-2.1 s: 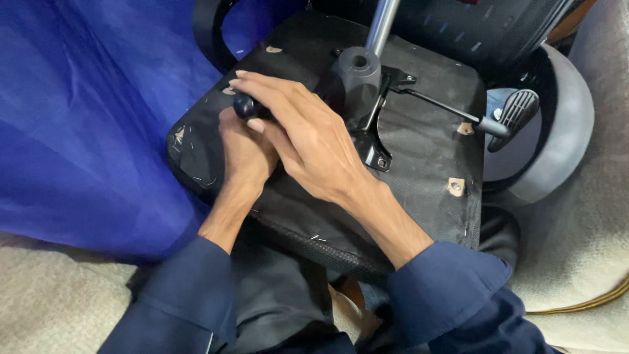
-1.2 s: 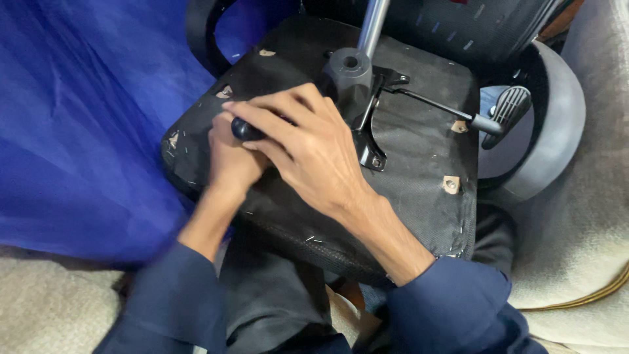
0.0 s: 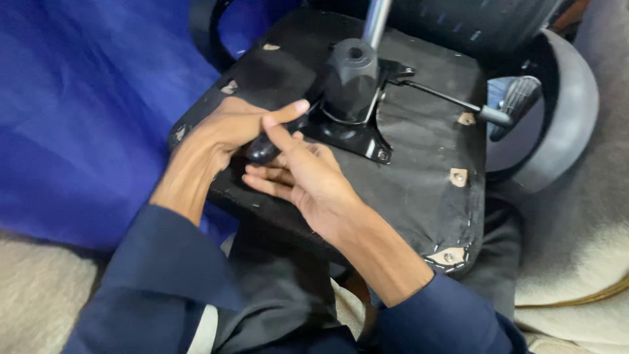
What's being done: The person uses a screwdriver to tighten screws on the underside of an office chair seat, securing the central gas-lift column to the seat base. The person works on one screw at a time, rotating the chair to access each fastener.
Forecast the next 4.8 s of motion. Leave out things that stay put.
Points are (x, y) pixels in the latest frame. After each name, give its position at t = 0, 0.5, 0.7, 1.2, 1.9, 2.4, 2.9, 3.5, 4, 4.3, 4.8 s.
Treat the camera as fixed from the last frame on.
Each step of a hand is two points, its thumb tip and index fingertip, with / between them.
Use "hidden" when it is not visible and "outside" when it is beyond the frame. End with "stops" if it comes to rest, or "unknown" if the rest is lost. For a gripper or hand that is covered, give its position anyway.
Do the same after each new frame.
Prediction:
black-handled screwdriver: (275, 140) (274, 143) (278, 140) (268, 134) (266, 136) (269, 127) (270, 131) (272, 133) (275, 133) (277, 135) (271, 133)
left hand: (300, 108)/(289, 127) (296, 113)/(286, 138) (295, 110)/(298, 134) (301, 105)/(294, 129) (303, 113)/(277, 123) (297, 95)/(283, 120) (301, 101)/(298, 122) (300, 97)/(298, 120) (298, 101)/(298, 126) (303, 106)/(290, 124) (301, 105)/(285, 131)
right hand: (274, 123)/(265, 149) (268, 122)/(270, 147) (289, 126)/(265, 139) (267, 113)/(264, 137) (262, 114)/(264, 141) (269, 111)/(255, 133) (270, 116)/(258, 129) (272, 113)/(264, 128) (282, 116)/(265, 123) (285, 109)/(264, 134) (272, 114)/(265, 139)

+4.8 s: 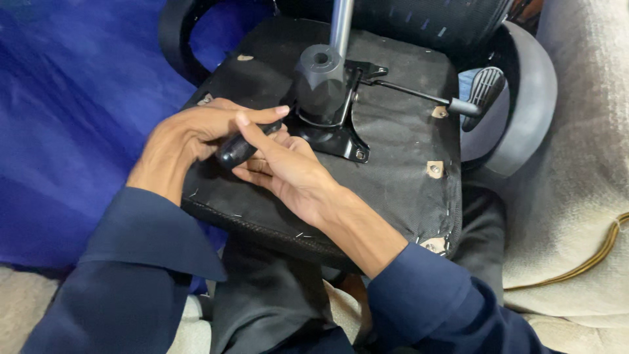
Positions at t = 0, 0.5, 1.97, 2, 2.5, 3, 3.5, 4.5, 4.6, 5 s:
left hand: (276, 114)/(263, 141) (272, 114)/(260, 140) (281, 121)/(277, 132) (281, 121)/(279, 132) (272, 116)/(282, 138) (282, 118)/(283, 138) (285, 120)/(283, 139) (279, 118)/(280, 134) stops
right hand: (244, 123)/(241, 147) (247, 121)/(238, 144) (240, 141)/(240, 154) (239, 140)/(238, 154) (248, 144)/(232, 145) (258, 129)/(248, 145) (252, 143)/(247, 150) (264, 131)/(240, 147) (258, 139)/(236, 144) (248, 129)/(243, 152)

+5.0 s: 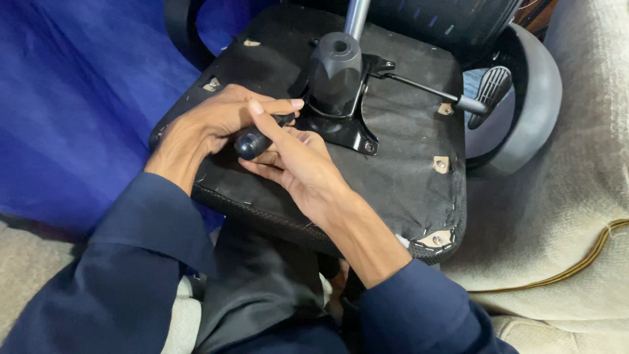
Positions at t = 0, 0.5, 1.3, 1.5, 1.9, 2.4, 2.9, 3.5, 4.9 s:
left hand: (291, 107)/(285, 124) (291, 107)/(288, 126) (286, 107)/(274, 131) (282, 106)/(267, 132) (282, 101)/(276, 127) (282, 104)/(274, 125) (292, 115)/(269, 138) (284, 104)/(275, 131) (289, 102)/(289, 124)
right hand: (259, 112)/(252, 136) (260, 131)/(255, 135) (261, 129)/(255, 142) (262, 131)/(252, 139) (268, 128)/(251, 137) (268, 120)/(253, 138) (265, 131)/(260, 141) (262, 124)/(252, 143) (280, 122)/(259, 136)

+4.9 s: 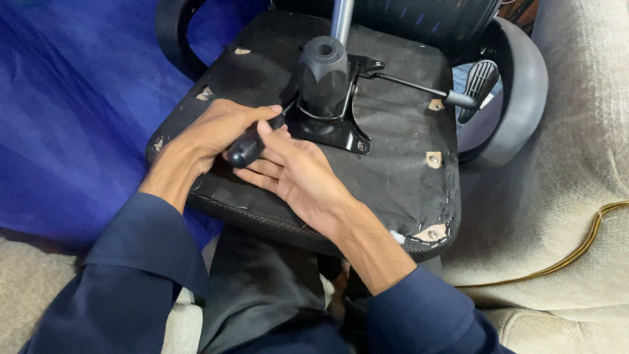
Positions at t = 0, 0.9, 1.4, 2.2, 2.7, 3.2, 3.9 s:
left hand: (276, 108)/(280, 129) (274, 107)/(281, 130) (274, 111)/(282, 131) (282, 117)/(270, 138) (279, 113)/(272, 137) (276, 111)/(284, 132) (280, 107)/(278, 133)
right hand: (266, 128)/(247, 143) (261, 131)/(244, 140) (263, 134)/(247, 141) (252, 135)/(246, 146) (253, 132)/(254, 146) (259, 131)/(261, 146) (264, 125)/(250, 146)

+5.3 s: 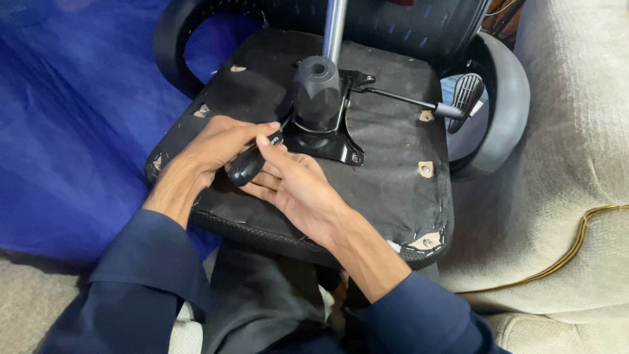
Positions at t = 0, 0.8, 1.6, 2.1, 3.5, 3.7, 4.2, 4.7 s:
black-handled screwdriver: (255, 158) (252, 156) (251, 155) (250, 156) (249, 159) (245, 165) stops
left hand: (273, 125)/(275, 145) (273, 123)/(273, 141) (273, 123)/(279, 143) (273, 125)/(277, 144) (272, 122)/(268, 148) (275, 137)/(266, 144) (273, 134)/(265, 153) (270, 131)/(269, 145)
right hand: (263, 138)/(244, 155) (253, 143)/(237, 157) (257, 152)/(248, 154) (252, 142)/(252, 158) (249, 153)/(239, 153) (247, 155)/(241, 155) stops

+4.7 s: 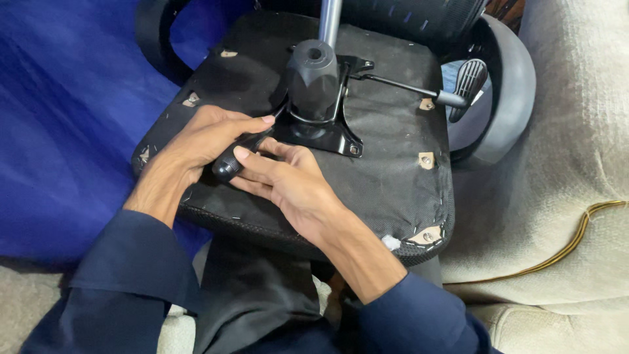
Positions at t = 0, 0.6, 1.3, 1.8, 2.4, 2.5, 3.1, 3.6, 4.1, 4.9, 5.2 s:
black-handled screwdriver: (240, 154) (236, 148) (238, 163) (351, 102) (342, 109) (343, 112) (393, 114) (383, 105) (383, 107) (345, 107) (346, 107)
black office chair seat with backrest and armrests: (303, 131) (303, 131) (303, 131) (303, 131) (302, 131) (304, 133) (323, 136) (348, 135) (353, 139) (358, 145) (352, 145)
black chair mechanism with gas-lift column and lever: (313, 86) (313, 86) (313, 86) (313, 86) (313, 86) (313, 86) (313, 86) (353, 93) (354, 97) (312, 98) (312, 97)
left hand: (267, 121)/(266, 136) (260, 113)/(259, 139) (262, 120)/(262, 142) (231, 101)/(232, 98) (206, 101)/(202, 91) (200, 103)/(187, 91) (223, 115)/(182, 103) (227, 115)/(207, 136) (230, 115)/(211, 133) (242, 120)/(223, 145) (255, 124)/(226, 127)
right hand: (240, 149)/(235, 150) (223, 149)/(266, 143) (230, 181)/(231, 143) (336, 103)/(355, 80) (322, 114)/(342, 92) (326, 116)/(346, 95) (403, 94)/(394, 89) (416, 63)/(382, 65) (417, 58)/(381, 69) (377, 68)/(345, 81) (376, 62)/(345, 81)

